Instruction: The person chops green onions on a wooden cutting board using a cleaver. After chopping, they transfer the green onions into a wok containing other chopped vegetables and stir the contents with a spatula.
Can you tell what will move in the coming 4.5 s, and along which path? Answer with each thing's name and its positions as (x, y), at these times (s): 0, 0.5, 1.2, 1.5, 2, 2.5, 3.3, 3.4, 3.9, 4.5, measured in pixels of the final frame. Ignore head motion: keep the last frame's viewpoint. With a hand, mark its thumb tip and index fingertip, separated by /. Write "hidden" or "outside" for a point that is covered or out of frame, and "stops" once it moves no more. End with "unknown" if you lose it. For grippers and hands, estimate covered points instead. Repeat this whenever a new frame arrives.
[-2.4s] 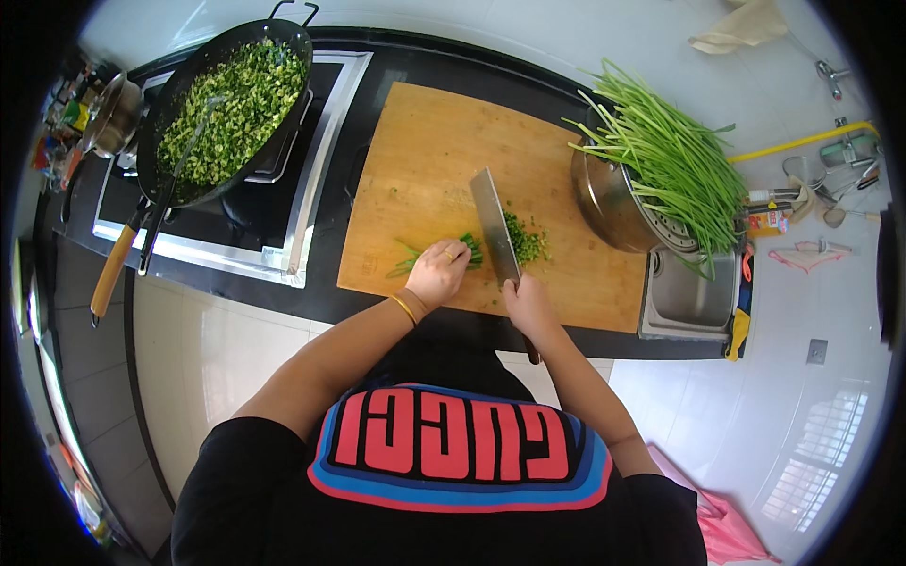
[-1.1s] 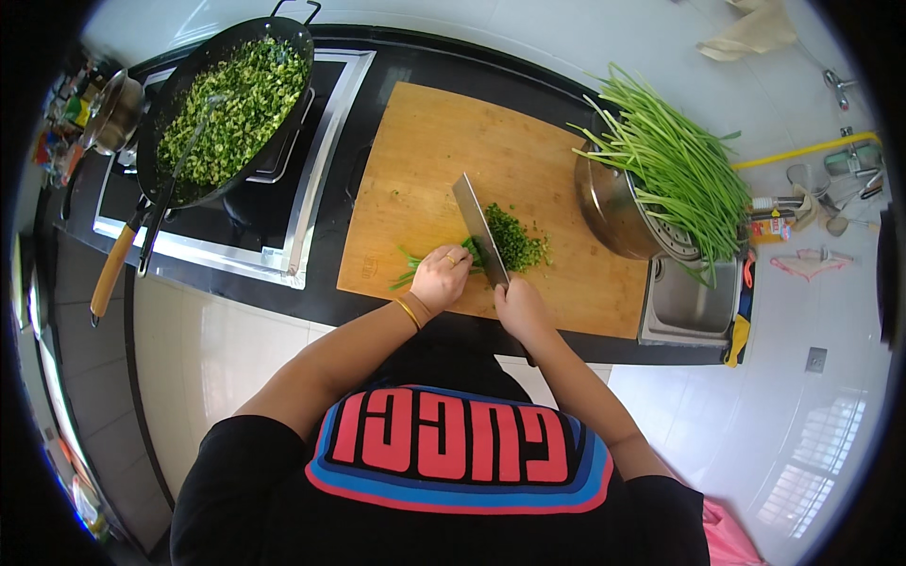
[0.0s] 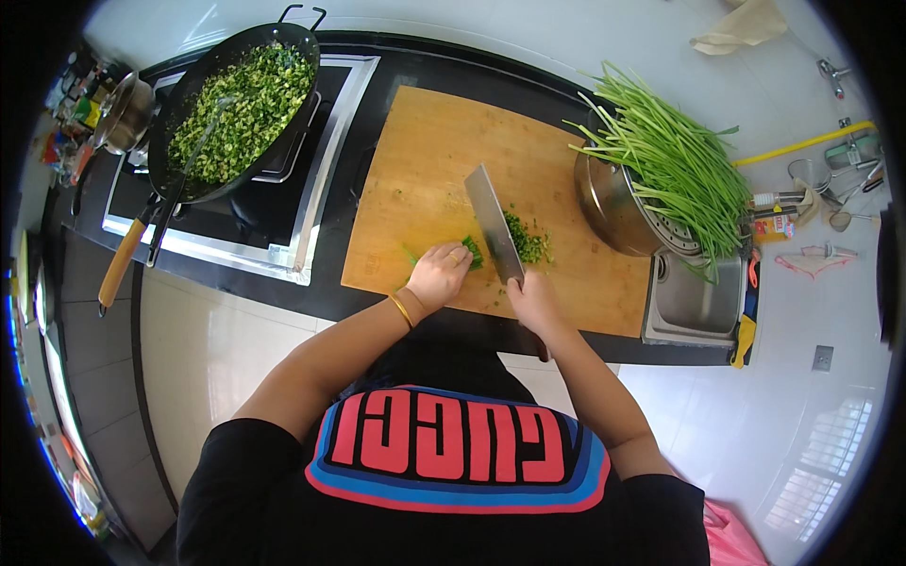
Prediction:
steel cleaver: (498, 235) (500, 260) (480, 239) (496, 228) (493, 263) (471, 236) (489, 258) (489, 259) (488, 234) (485, 251)
right hand: (510, 281)/(515, 282) (522, 308)/(527, 311) (495, 284)/(502, 291) (509, 276)/(514, 278) (518, 309)/(522, 311) (490, 283)/(495, 282) (514, 305)/(521, 310) (514, 306)/(521, 312) (509, 281)/(513, 285) (508, 296)/(515, 297)

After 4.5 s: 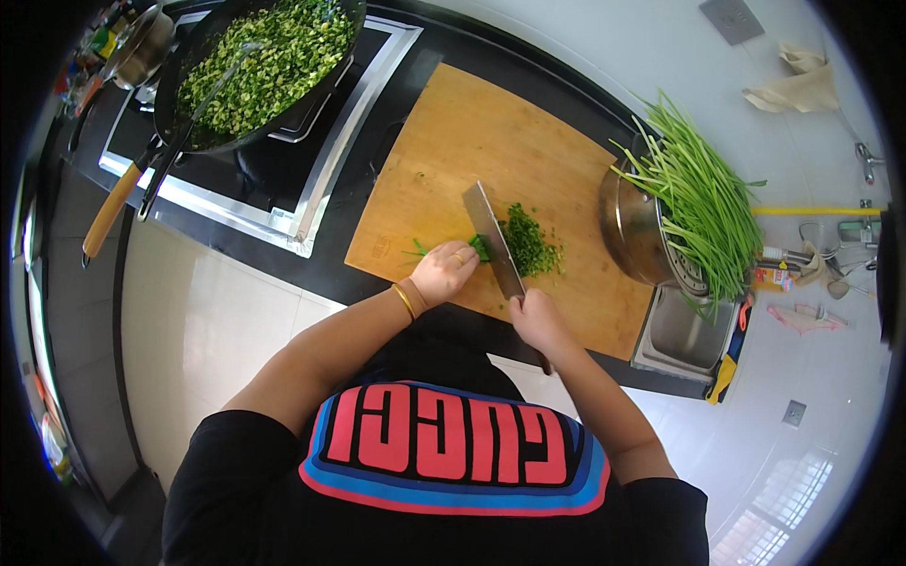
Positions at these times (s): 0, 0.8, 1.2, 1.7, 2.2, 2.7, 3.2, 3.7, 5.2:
steel cleaver: (497, 249) (489, 234) (516, 235) (504, 260) (499, 231) (499, 259) (469, 228) (512, 243) (500, 258)
right hand: (514, 299)/(519, 300) (505, 284)/(510, 286) (519, 284)/(523, 295) (523, 309)/(531, 316) (509, 280)/(511, 290) (519, 309)/(526, 319) (483, 279)/(491, 286) (522, 292)/(526, 301) (513, 311)/(518, 320)

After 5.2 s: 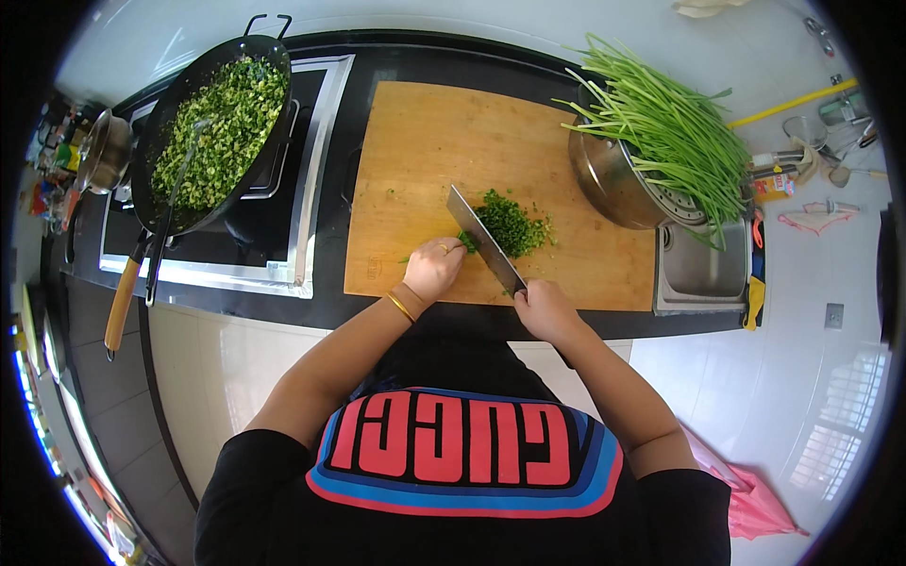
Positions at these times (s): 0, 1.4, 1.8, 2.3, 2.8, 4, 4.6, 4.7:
steel cleaver: (490, 249) (482, 248) (485, 226) (485, 249) (480, 229) (458, 221) stops
left hand: (462, 255)/(463, 251) (458, 259)/(461, 255) (459, 256)/(461, 250) (459, 258)/(461, 253) (459, 258)/(460, 252) (458, 260)/(459, 254) (447, 256)/(442, 247) (451, 259)/(448, 253)
right hand: (517, 296)/(525, 303) (510, 294)/(519, 301) (511, 274)/(520, 281) (515, 293)/(526, 300) (509, 275)/(517, 282) (480, 267)/(489, 274) (482, 260)/(489, 266) (482, 260)/(488, 265)

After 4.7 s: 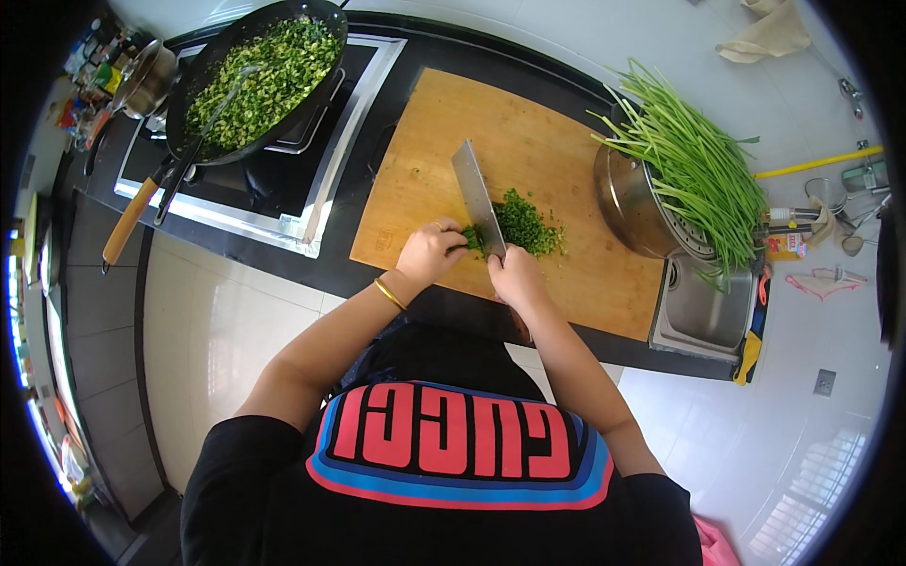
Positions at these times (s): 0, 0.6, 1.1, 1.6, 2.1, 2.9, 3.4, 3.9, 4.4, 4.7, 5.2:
steel cleaver: (481, 211) (488, 238) (486, 237) (498, 208) (489, 242) (489, 242) (479, 208) (486, 240) stops
right hand: (491, 256)/(496, 262) (511, 280)/(518, 289) (506, 283)/(514, 292) (510, 256)/(514, 260) (510, 288)/(519, 296) (510, 288)/(519, 296) (493, 256)/(500, 263) (509, 288)/(517, 295) (518, 284)/(526, 292) stops

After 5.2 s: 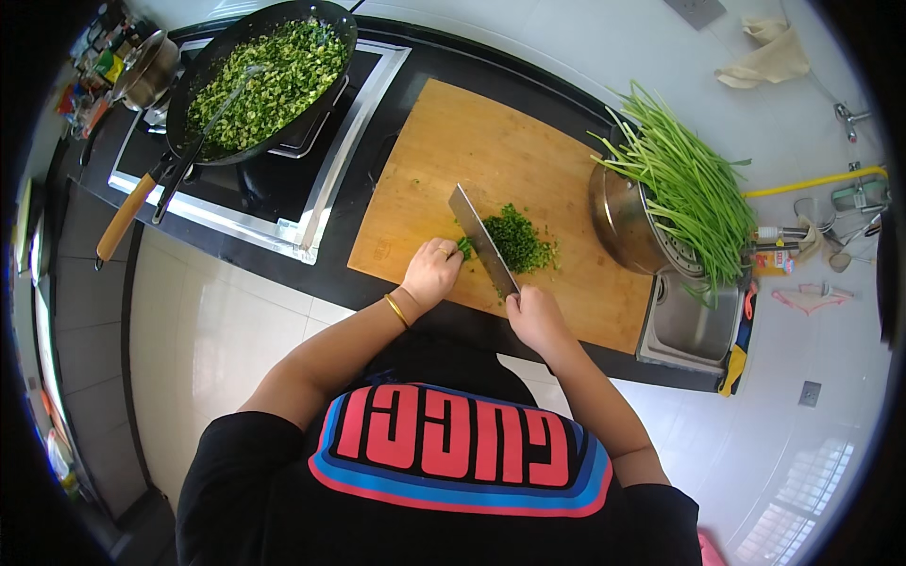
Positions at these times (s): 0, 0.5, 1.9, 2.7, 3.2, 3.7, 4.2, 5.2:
steel cleaver: (487, 250) (489, 236) (482, 227) (482, 254) (482, 245) (484, 225) (476, 253) (477, 243)
left hand: (457, 261)/(461, 257) (456, 261)/(459, 258) (451, 261)/(453, 260) (450, 252)/(451, 249) (450, 256)/(454, 252) (450, 265)/(456, 256) (445, 271)/(453, 260) (441, 259)/(436, 251)
right hand: (510, 296)/(517, 303) (502, 284)/(508, 292) (496, 272)/(500, 276) (502, 297)/(510, 304) (503, 291)/(510, 298) (496, 269)/(499, 275) (498, 298)/(507, 306) (494, 294)/(502, 302)

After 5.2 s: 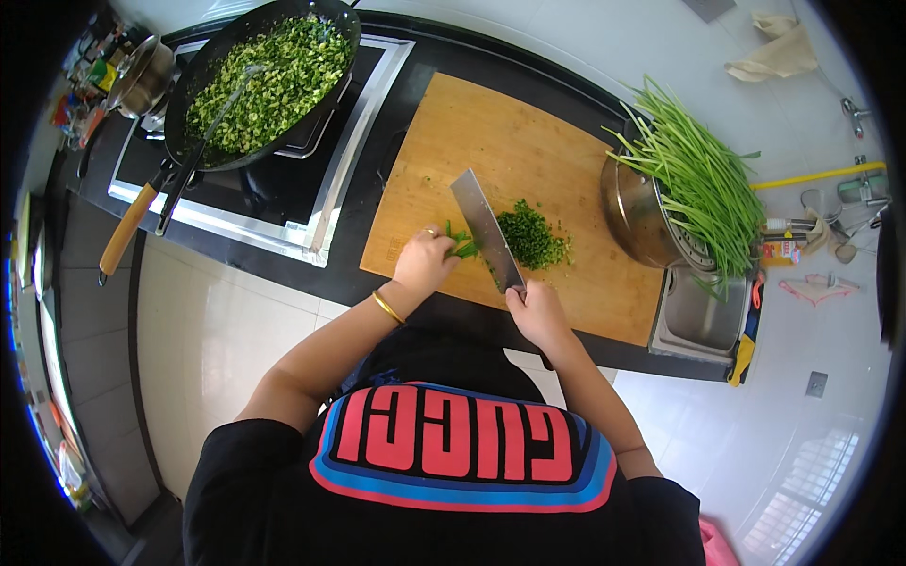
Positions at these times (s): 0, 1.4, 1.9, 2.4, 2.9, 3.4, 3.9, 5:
steel cleaver: (490, 239) (517, 242) (501, 254) (486, 241) (504, 252) (492, 259) (492, 247) (488, 252)
left hand: (454, 256)/(449, 248) (460, 245)/(457, 241) (464, 253)/(460, 251) stops
right hand: (509, 290)/(517, 298) (523, 298)/(529, 306) (519, 302)/(525, 310) (503, 286)/(511, 298) (522, 303)/(527, 310) (513, 306)/(521, 314) (513, 295)/(521, 302) (517, 294)/(526, 301)

